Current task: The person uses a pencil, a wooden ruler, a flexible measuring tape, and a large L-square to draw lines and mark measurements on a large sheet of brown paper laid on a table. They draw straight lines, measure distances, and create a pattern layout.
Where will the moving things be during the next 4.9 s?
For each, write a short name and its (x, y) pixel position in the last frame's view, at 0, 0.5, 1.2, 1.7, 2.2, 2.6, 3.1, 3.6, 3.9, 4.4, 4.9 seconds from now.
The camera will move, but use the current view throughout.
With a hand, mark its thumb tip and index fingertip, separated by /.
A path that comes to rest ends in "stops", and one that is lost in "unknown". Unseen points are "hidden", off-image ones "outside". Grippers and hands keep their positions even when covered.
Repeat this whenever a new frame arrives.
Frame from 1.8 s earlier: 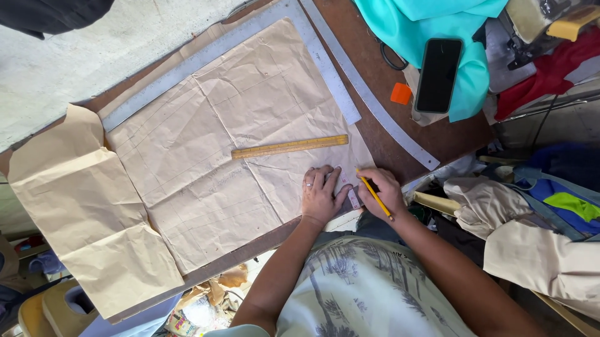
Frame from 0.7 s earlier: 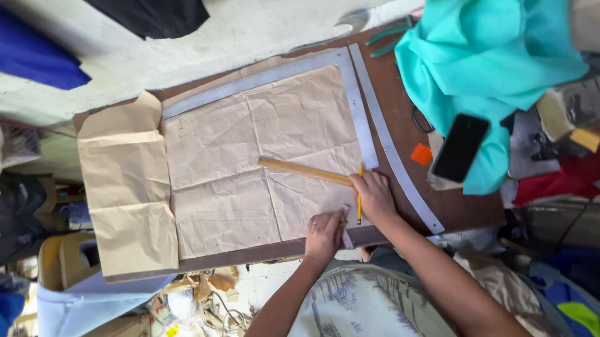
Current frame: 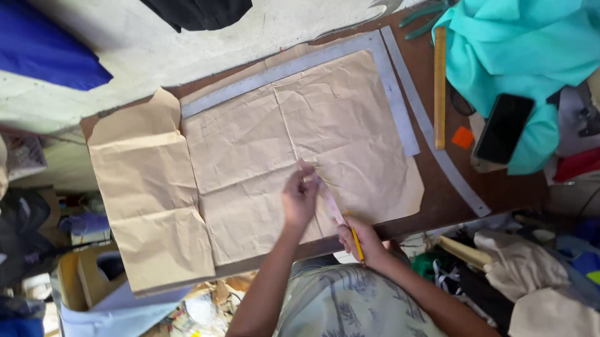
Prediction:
yellow pencil: (357, 243) (344, 233) (337, 231) (334, 231) (334, 230) (339, 238) (351, 244) stops
pink measuring tape: (331, 204) (327, 176) (323, 178) (323, 173) (331, 197) (332, 191) (337, 163) stops
left hand: (315, 182)/(313, 172) (314, 131)/(309, 114) (312, 134)/(305, 114) (317, 148)/(304, 115) (329, 190)/(333, 186) (329, 177)/(328, 172) (331, 107)/(327, 105) (326, 102)/(330, 97) (331, 97)/(334, 95) (325, 111)/(333, 98) (325, 113)/(333, 98)
right hand: (337, 224)/(336, 227) (336, 219)/(341, 208) (334, 216)/(334, 200) (335, 224)/(334, 205) (333, 223)/(334, 206) (333, 225)/(335, 210) (347, 233)/(351, 218) stops

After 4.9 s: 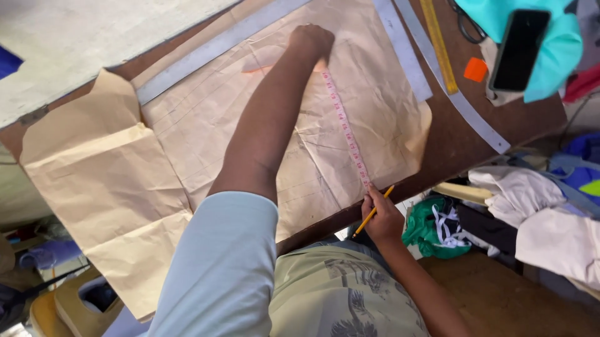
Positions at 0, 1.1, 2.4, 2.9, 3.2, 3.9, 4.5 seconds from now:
yellow pencil: (374, 211) (375, 207) (340, 91) (384, 159) (410, 170) (415, 168) (415, 168)
pink measuring tape: (344, 124) (344, 120) (349, 140) (355, 133) (384, 116) (389, 118) (389, 118)
left hand: (318, 66)/(323, 46) (318, 54)/(316, 51) (319, 60)/(320, 53) (344, 121)/(344, 116) (362, 81)/(356, 71) (373, 83)/(357, 58) (372, 85)/(358, 58)
right hand: (368, 197)/(370, 185) (366, 195)/(372, 185) (335, 67)/(337, 64) (370, 151)/(370, 151) (404, 154)/(402, 155) (408, 154)/(410, 150) (409, 154)/(411, 148)

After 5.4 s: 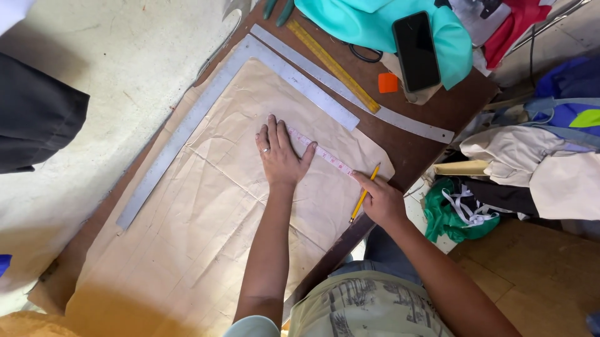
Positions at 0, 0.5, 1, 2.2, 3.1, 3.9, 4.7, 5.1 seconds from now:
yellow pencil: (365, 193) (365, 193) (364, 193) (363, 191) (363, 192) (376, 206) (376, 215) (379, 209)
pink measuring tape: (328, 157) (325, 155) (325, 156) (309, 143) (300, 153) (330, 159) (319, 152) (318, 148)
left hand: (317, 145)/(281, 122) (316, 146)/(280, 122) (321, 149)/(281, 122) (343, 165)/(343, 157) (341, 165)/(340, 164) (312, 140)/(307, 137) (289, 119)/(285, 113) (285, 120)/(283, 117)
right hand: (368, 189)/(354, 172) (365, 189)/(353, 173) (366, 190)/(353, 172) (366, 190)/(355, 170) (367, 192)/(355, 172) (374, 196)/(368, 186) (376, 204)/(366, 193) (384, 202)/(371, 186)

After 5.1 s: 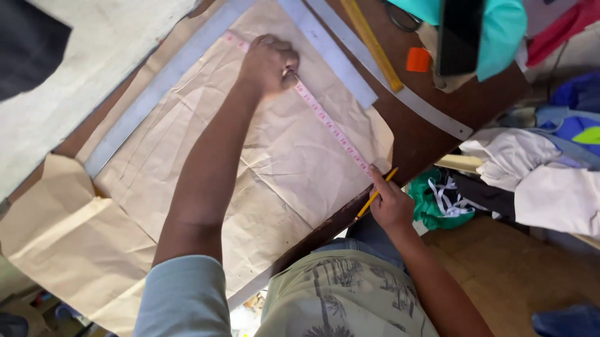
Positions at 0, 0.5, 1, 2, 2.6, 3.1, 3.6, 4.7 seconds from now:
yellow pencil: (376, 194) (374, 196) (373, 197) (342, 74) (349, 121) hidden hidden (399, 129)
pink measuring tape: (323, 117) (322, 108) (330, 111) (329, 103) (334, 102) (508, 146) (431, 270) (411, 203)
metal L-square ruler: (190, 53) (190, 53) (190, 53) (190, 53) (190, 53) (190, 53) (190, 53) (239, 78)
left hand: (291, 78)/(290, 73) (295, 70)/(296, 69) (304, 62)/(303, 60) (306, 60)/(303, 32) (310, 70)/(310, 67) unknown
right hand: (382, 187)/(372, 168) (377, 186)/(373, 169) (377, 191)/(372, 170) (324, 65)/(322, 63) (328, 113)/(343, 87) (513, 136)/(519, 125) (569, 95)/(560, 82) (377, 141)/(388, 118)

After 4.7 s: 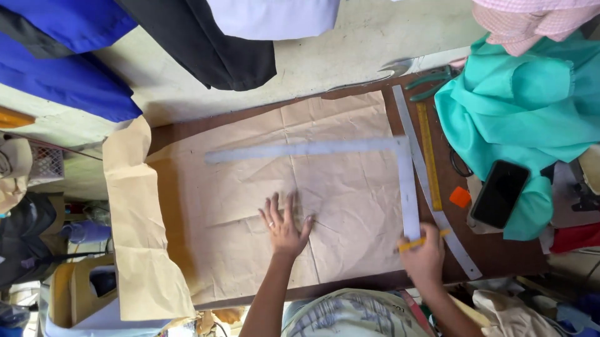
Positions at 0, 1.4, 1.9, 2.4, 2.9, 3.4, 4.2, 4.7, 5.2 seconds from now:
yellow pencil: (422, 242) (416, 262) (416, 261) (418, 262) (406, 237) (313, 154) (458, 200) (445, 189) (316, 204)
wooden ruler: (429, 157) (429, 157) (429, 157) (429, 157) (429, 157) (429, 157) (429, 157) (425, 145) (282, 168)
metal L-square ruler: (328, 147) (331, 167) (331, 168) (331, 168) (330, 168) (340, 167) (329, 177) (327, 212) (322, 214)
left hand: (311, 216)/(291, 192) (318, 187)/(310, 164) (318, 187)/(310, 165) (318, 187)/(310, 165) (317, 187)/(310, 165) (314, 189)/(309, 172) (313, 195)/(309, 177) (307, 227)/(302, 212) (294, 186)/(276, 152)
right hand: (401, 241)/(417, 229) (395, 258)/(413, 251) (395, 259)/(413, 252) (397, 259)/(414, 252) (402, 223)/(399, 211) (301, 155)/(305, 157) (452, 189)/(448, 186) (431, 186)/(441, 178) (299, 207)/(303, 196)

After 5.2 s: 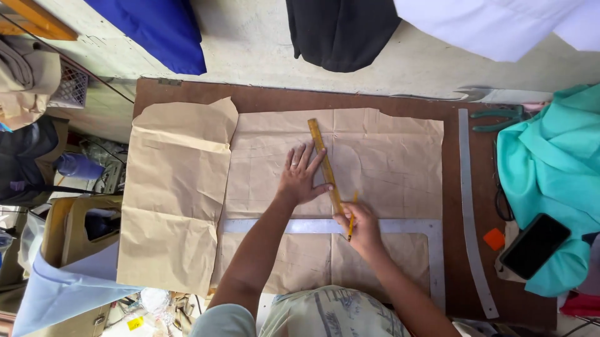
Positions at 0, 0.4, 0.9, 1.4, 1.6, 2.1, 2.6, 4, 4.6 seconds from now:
yellow pencil: (352, 216) (350, 190) (347, 188) (342, 190) (344, 188) (344, 188) (334, 143) (347, 131) (342, 129)
wooden ruler: (326, 168) (324, 157) (325, 156) (325, 154) (325, 154) (325, 154) (325, 155) (284, 140) (285, 142)
left hand: (334, 191)/(324, 149) (330, 178)/(321, 136) (330, 177)/(321, 135) (330, 175)/(322, 134) (330, 175)/(321, 134) (330, 175)/(321, 134) (328, 174)/(321, 134) (314, 161)/(303, 136) (315, 162)/(304, 138)
right hand: (334, 213)/(341, 203) (340, 184)/(342, 176) (340, 183)/(340, 178) (336, 185)/(334, 179) (337, 185)/(337, 177) (339, 187)/(337, 178) (328, 140)/(327, 135) (333, 127)/(331, 126) (331, 121)/(325, 120)

